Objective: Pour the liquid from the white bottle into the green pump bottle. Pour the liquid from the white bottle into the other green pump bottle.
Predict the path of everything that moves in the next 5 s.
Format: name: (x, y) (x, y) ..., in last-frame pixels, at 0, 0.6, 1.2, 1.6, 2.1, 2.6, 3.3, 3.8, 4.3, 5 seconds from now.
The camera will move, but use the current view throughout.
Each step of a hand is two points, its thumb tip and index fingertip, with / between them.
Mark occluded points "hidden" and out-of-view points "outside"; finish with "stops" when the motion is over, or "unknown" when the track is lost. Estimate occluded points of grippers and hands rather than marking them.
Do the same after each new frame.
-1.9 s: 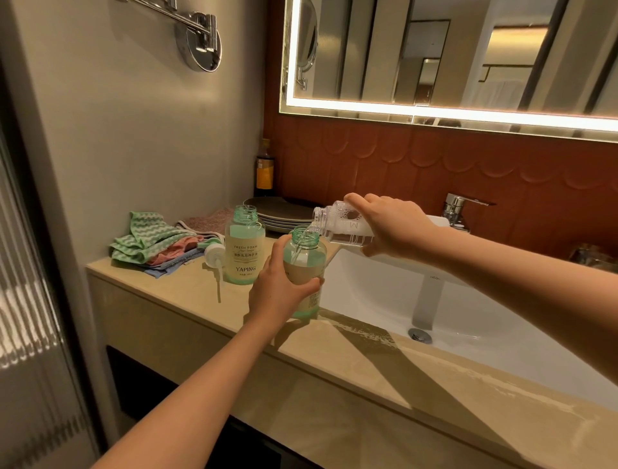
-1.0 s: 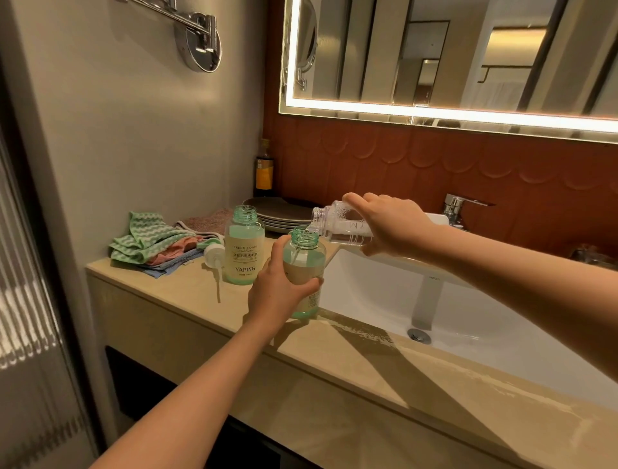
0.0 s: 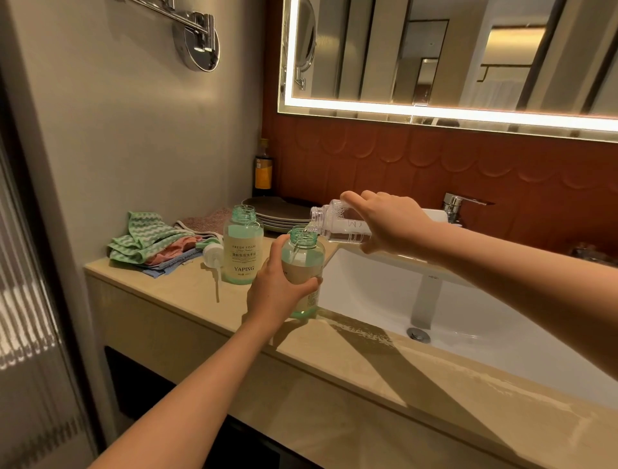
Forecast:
green pump bottle: (302, 274) (301, 274) (222, 245) (171, 254) (188, 249) stops
green pump bottle: (242, 246) (242, 246) (242, 246) (242, 246) (242, 246) (242, 246) (272, 268) (278, 270) stops
clear and white bottle: (373, 224) (371, 237) (313, 247) (281, 246) (281, 245) (308, 243) (337, 238) (346, 234) (348, 226) (349, 223)
left hand: (316, 277)/(287, 234) (317, 278)/(287, 233) (243, 248)/(206, 201) (194, 254)/(155, 213) (201, 239)/(151, 215) (263, 236)/(216, 202) (292, 264)/(256, 235) (298, 266)/(260, 237) stops
right hand: (357, 241)/(340, 190) (352, 252)/(345, 200) (292, 233)/(320, 208) (257, 235)/(292, 209) (256, 238)/(292, 211) (287, 231)/(315, 207) (314, 253)/(323, 202) (325, 249)/(318, 195) (328, 239)/(314, 190) (330, 233)/(314, 187)

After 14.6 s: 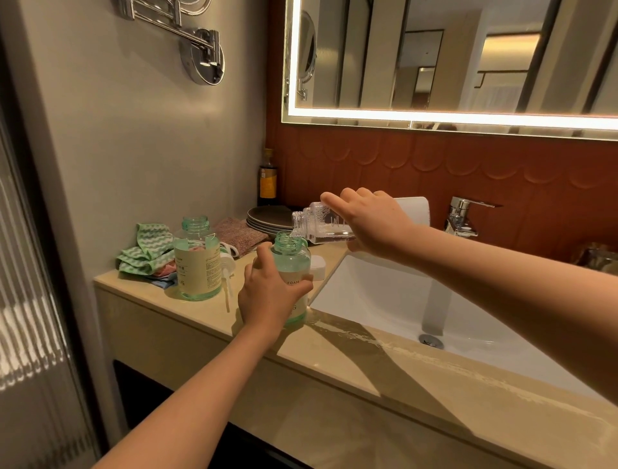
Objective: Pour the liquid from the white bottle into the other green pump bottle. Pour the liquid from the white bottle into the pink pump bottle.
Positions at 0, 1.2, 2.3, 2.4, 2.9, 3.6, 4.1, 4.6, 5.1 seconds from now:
green pump bottle: (290, 278) (290, 278) (290, 278) (290, 278) (290, 278) (254, 266) (249, 260) stops
clear and white bottle: (360, 219) (359, 216) (359, 205) (359, 203) (354, 193) (326, 234) (300, 243) (294, 242) (294, 242)
left hand: (309, 275)/(269, 243) (310, 275)/(269, 243) (309, 274)/(270, 245) (310, 273)/(269, 244) (311, 272)/(268, 245) (276, 258)/(235, 230) (274, 250)/(227, 220) (256, 237)/(241, 213) (457, 258)/(437, 235)
right hand: (345, 227)/(319, 186) (343, 224)/(316, 184) (341, 209)/(311, 181) (338, 208)/(310, 180) (332, 204)/(303, 178) (303, 225)/(337, 199) (280, 230)/(315, 210) (304, 206)/(328, 201) (511, 238)/(523, 227)

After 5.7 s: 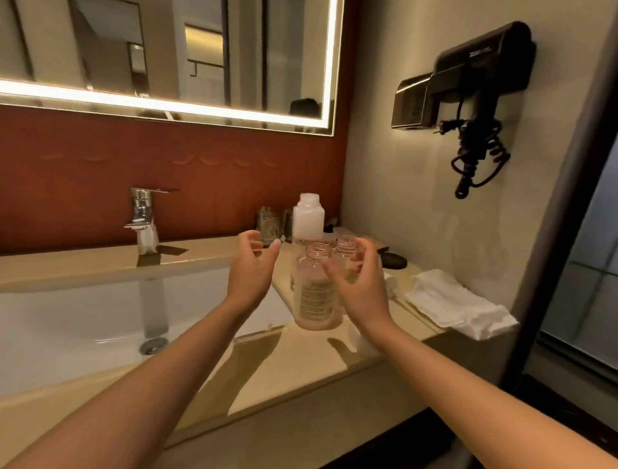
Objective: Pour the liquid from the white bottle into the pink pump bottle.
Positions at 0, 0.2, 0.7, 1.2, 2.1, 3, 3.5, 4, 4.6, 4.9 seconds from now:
frosted white bottle: (307, 237) (307, 237) (303, 239) (231, 252) (238, 257) (243, 244) (243, 240) stops
pink pump bottle: (316, 287) (316, 287) (317, 286) (312, 294) (305, 293) stops
left hand: (278, 236)/(261, 228) (309, 235)/(283, 216) (319, 243)/(302, 225) (253, 256)/(236, 221) (260, 275)/(260, 218) (254, 264)/(267, 211) (254, 259)/(271, 205) stops
right hand: (323, 255)/(351, 234) (299, 259)/(338, 233) (301, 259)/(327, 248) (294, 270)/(321, 253) (280, 283)/(319, 254) stops

